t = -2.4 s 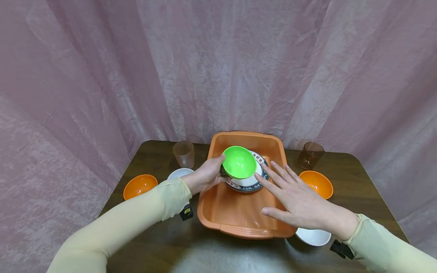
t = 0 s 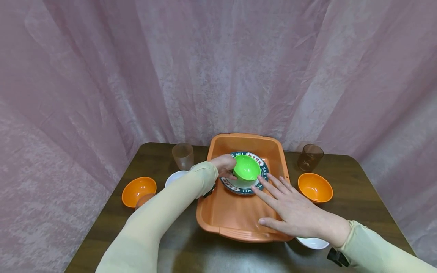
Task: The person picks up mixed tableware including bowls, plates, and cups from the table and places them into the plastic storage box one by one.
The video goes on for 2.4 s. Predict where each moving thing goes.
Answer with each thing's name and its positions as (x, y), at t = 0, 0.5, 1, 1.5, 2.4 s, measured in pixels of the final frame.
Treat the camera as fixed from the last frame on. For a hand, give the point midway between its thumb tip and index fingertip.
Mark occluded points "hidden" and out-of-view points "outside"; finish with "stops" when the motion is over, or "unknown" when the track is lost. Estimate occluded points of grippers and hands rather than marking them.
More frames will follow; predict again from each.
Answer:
left hand: (232, 166) (231, 165) (233, 163) (237, 152) (226, 195)

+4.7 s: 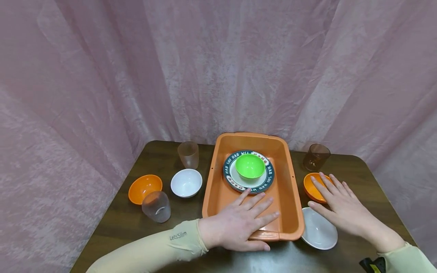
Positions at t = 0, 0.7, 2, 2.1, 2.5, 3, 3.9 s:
orange plastic bowl: (316, 186) (316, 186) (320, 188) (321, 188) (319, 188) (327, 191) (331, 184)
left hand: (272, 229) (296, 245) (309, 252) (308, 252) (307, 252) (305, 251) (289, 234)
right hand: (308, 189) (339, 180) (332, 189) (332, 188) (332, 188) (336, 186) (340, 180)

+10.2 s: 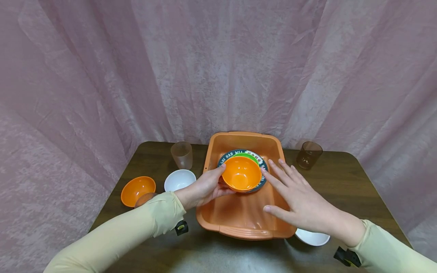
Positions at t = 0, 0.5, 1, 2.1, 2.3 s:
orange plastic bowl: (242, 174) (239, 166) (242, 157) (244, 161) (244, 161)
left hand: (227, 166) (225, 159) (231, 151) stops

